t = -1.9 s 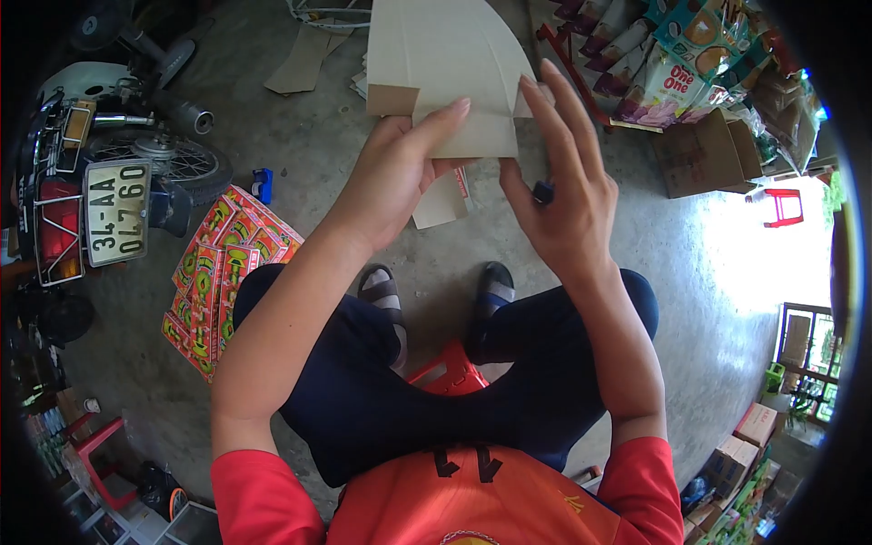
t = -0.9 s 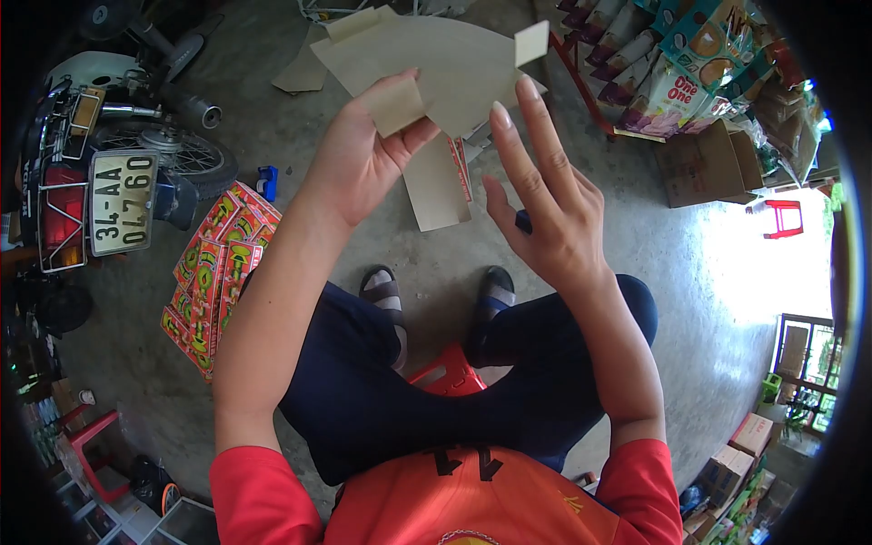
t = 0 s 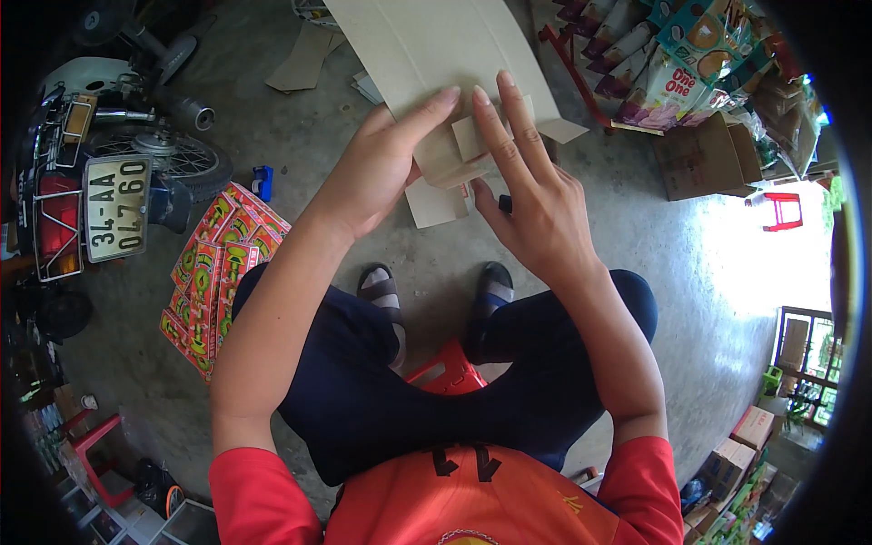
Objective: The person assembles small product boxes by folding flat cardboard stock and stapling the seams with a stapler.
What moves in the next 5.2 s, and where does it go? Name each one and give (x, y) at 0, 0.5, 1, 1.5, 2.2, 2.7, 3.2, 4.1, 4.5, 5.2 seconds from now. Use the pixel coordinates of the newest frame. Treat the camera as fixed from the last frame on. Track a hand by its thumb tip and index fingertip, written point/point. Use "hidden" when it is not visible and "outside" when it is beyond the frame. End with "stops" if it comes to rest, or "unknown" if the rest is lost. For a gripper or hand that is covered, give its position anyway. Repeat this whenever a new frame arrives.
tan cardboard box blank: (443, 61) (468, 84) (486, 195) (494, 183) (482, 129) (501, 126) (494, 125) (490, 129) (499, 119) (509, 123)
small blue stapler: (505, 203) (635, 149) (534, 200) (602, 161) (585, 170) (572, 169) (539, 185) (589, 162) (550, 173) (583, 159)
left hand: (452, 92)/(469, 87) (457, 130)/(463, 127) (452, 208)/(456, 189) (430, 145)/(442, 128) (461, 83)/(459, 81) (488, 109)/(493, 101) (485, 102)/(505, 102) (478, 100)/(491, 103) (502, 118)/(513, 113) (516, 139)/(514, 126)
right hand: (488, 184)/(475, 99) (593, 119)/(628, 72) (508, 189)/(503, 165) (553, 159)/(554, 144) (546, 134)/(546, 116) (533, 146)/(556, 90) (497, 180)/(531, 97) (551, 140)/(543, 126) (523, 163)/(534, 116) (547, 136)/(541, 123)

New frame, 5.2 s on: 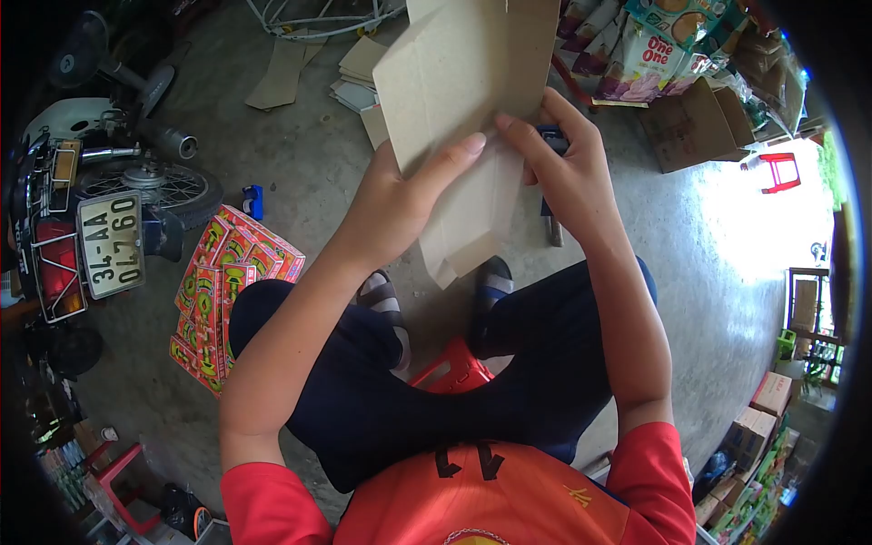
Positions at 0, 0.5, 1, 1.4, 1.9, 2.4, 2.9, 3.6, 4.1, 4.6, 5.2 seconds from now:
tan cardboard box blank: (466, 116) (464, 152) (460, 146) (446, 141) (457, 126) (437, 106) (455, 113) (463, 96) (449, 92) (461, 82) (456, 85)
small blue stapler: (550, 142) (556, 147) (520, 165) (527, 158) (569, 149) (510, 171) (563, 146) (519, 163) (559, 146) (502, 176) (554, 147)
left hand: (469, 131)/(473, 117) (421, 98)/(445, 89) (437, 101)/(468, 105) (393, 88)/(424, 85) (417, 95)/(444, 97) (410, 93)/(444, 89) (413, 91)/(442, 93) (457, 122)/(476, 118) (444, 114)/(461, 112) (453, 125)/(471, 115) (449, 125)/(464, 115)
right hand: (507, 122)/(503, 110) (511, 130)/(500, 114) (482, 164)/(485, 104) (489, 148)/(497, 101) (524, 121)/(514, 112) (483, 163)/(491, 91) (519, 130)/(511, 121) (484, 154)/(496, 107) (516, 126)/(507, 121) (478, 163)/(484, 114) (516, 129)/(508, 115)

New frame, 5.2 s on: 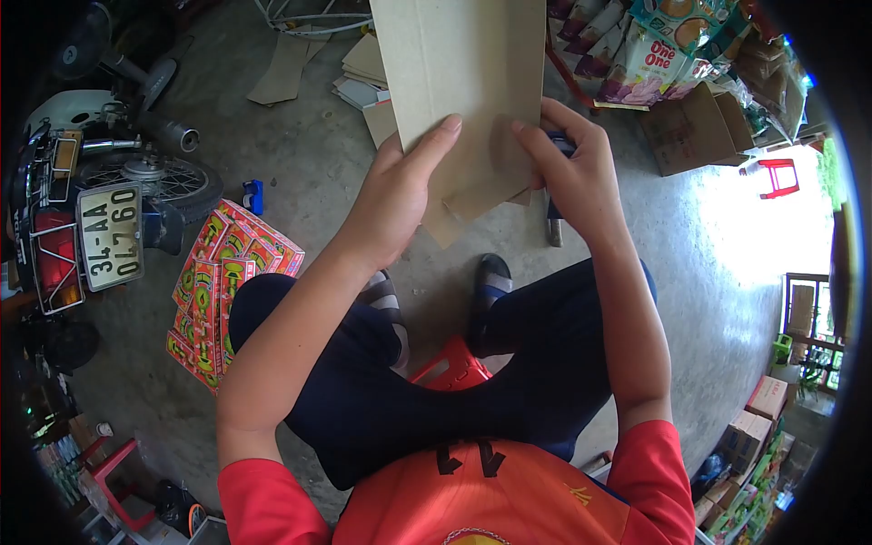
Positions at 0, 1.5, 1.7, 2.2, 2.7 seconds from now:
tan cardboard box blank: (466, 82) (467, 77) (469, 76) (496, 75) (487, 119)
small blue stapler: (560, 146) (563, 145) (562, 147) (510, 176) (567, 152)
left hand: (460, 121)/(473, 112) (479, 169)/(483, 138) (468, 167)/(469, 146) (467, 183)/(482, 147) (415, 171)/(406, 158)
right hand: (524, 127)/(516, 114) (528, 137)/(518, 112) (528, 137)/(520, 123) (489, 167)/(502, 117) (523, 131)/(548, 55)

